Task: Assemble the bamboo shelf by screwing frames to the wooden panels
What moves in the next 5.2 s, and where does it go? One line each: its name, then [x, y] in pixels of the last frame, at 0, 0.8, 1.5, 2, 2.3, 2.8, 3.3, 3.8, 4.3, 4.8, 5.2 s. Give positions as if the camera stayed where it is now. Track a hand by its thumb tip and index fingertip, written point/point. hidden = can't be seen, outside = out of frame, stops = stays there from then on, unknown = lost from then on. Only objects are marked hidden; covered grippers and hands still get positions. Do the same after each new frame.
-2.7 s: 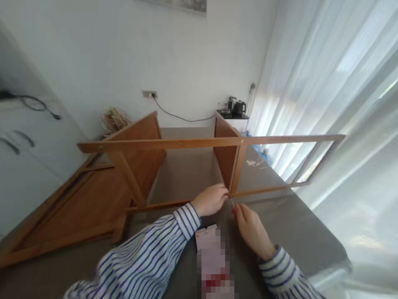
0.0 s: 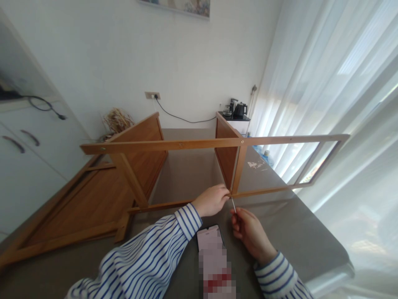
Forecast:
right hand: [237, 208]/[232, 215] [236, 212]/[233, 218] [234, 215]/[236, 206] [235, 210]/[232, 214] [235, 211]/[233, 209] [235, 211]/[231, 216] [234, 207]/[231, 205] [233, 213]/[228, 207] [237, 208]/[234, 206] [238, 211]/[235, 216] [235, 205]/[233, 209]

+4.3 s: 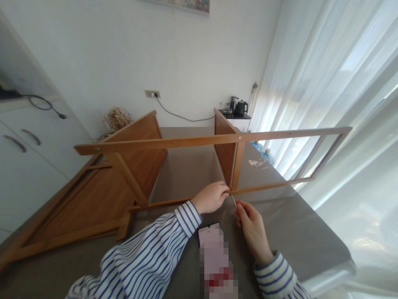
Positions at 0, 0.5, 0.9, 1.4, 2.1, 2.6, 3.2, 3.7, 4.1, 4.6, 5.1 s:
bamboo shelf frame with attached panels: [239, 154] [240, 155] [240, 155] [240, 156] [240, 158] [239, 157] [225, 157] [205, 162] [200, 164] [205, 167] [215, 165]
small metal hex key: [234, 200] [234, 199] [234, 200] [234, 198] [230, 198] [230, 199] [229, 210] hidden hidden hidden [236, 211]
left hand: [228, 194]/[229, 198] [229, 194]/[229, 198] [228, 194]/[229, 198] [228, 194]/[229, 198] [228, 195]/[229, 199] [228, 194]/[228, 199] [223, 197]/[224, 199] [219, 208]/[216, 206] [217, 212]/[217, 209] [220, 199]/[222, 202] [231, 200]/[227, 199]
right hand: [238, 206]/[235, 204] [238, 209]/[236, 214] [236, 203]/[234, 207] [233, 203]/[231, 203] [232, 198]/[231, 204] [233, 200]/[228, 203] [235, 199]/[231, 194] [231, 200]/[223, 203] [232, 202]/[226, 203] [235, 203]/[229, 204] [238, 199]/[233, 202]

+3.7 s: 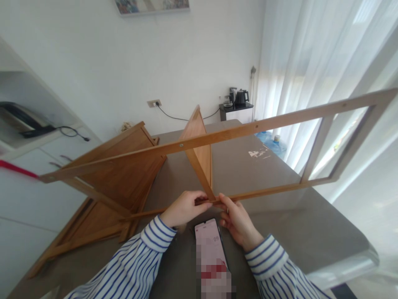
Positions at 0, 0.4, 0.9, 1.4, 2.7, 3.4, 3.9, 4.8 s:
bamboo shelf frame with attached panels: [194, 162] [189, 164] [195, 167] [205, 164] [223, 153] [220, 150] [222, 151] [225, 149]
small metal hex key: hidden hidden hidden [231, 207] hidden [226, 197] [225, 194] [222, 194]
left hand: [212, 205]/[212, 203] [210, 209]/[213, 206] [212, 196]/[217, 198] [222, 196]/[220, 195] [218, 196]/[219, 193] stops
right hand: [222, 196]/[216, 200] [222, 198]/[219, 200] [227, 198]/[223, 200] [231, 194]/[228, 197] [229, 201]/[227, 197] [229, 201]/[228, 203] [226, 200]/[225, 201] [224, 200]/[223, 195]

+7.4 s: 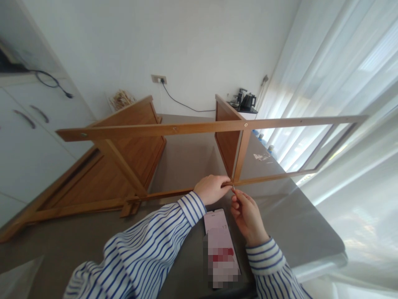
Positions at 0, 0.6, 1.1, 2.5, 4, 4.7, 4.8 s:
right hand: [237, 192]/[236, 194] [236, 193]/[234, 190] [241, 203]/[236, 206] [234, 201]/[235, 191] [237, 199]/[235, 193] stops

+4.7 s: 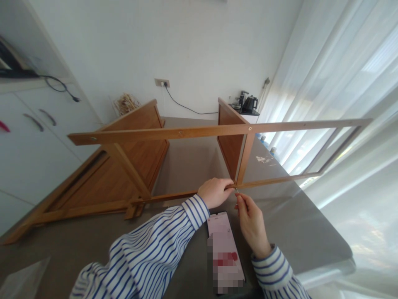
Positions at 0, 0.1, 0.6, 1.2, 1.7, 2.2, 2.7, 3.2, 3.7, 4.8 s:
left hand: [233, 190]/[232, 188] [233, 190]/[231, 187] [233, 190]/[236, 183] [232, 191]/[235, 185] [233, 190]/[235, 184] stops
right hand: [240, 199]/[235, 197] [238, 201]/[235, 196] [236, 206]/[234, 195] [235, 210]/[232, 200] [244, 199]/[241, 195] [244, 199]/[241, 196] [243, 205]/[238, 201] [241, 196]/[241, 198] [239, 207]/[238, 196] [245, 205]/[239, 204]

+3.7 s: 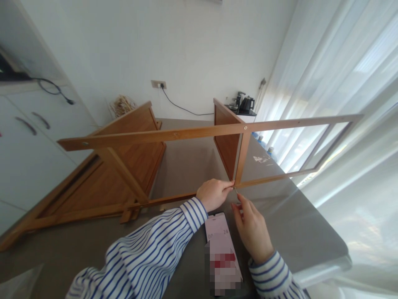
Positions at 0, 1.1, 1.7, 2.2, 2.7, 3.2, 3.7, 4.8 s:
right hand: [237, 208]/[236, 197] [243, 206]/[237, 205] [238, 206]/[241, 194] [244, 197]/[242, 195] [240, 202]/[239, 197] [244, 206]/[240, 205] [242, 196]/[236, 198] [253, 199]/[246, 199]

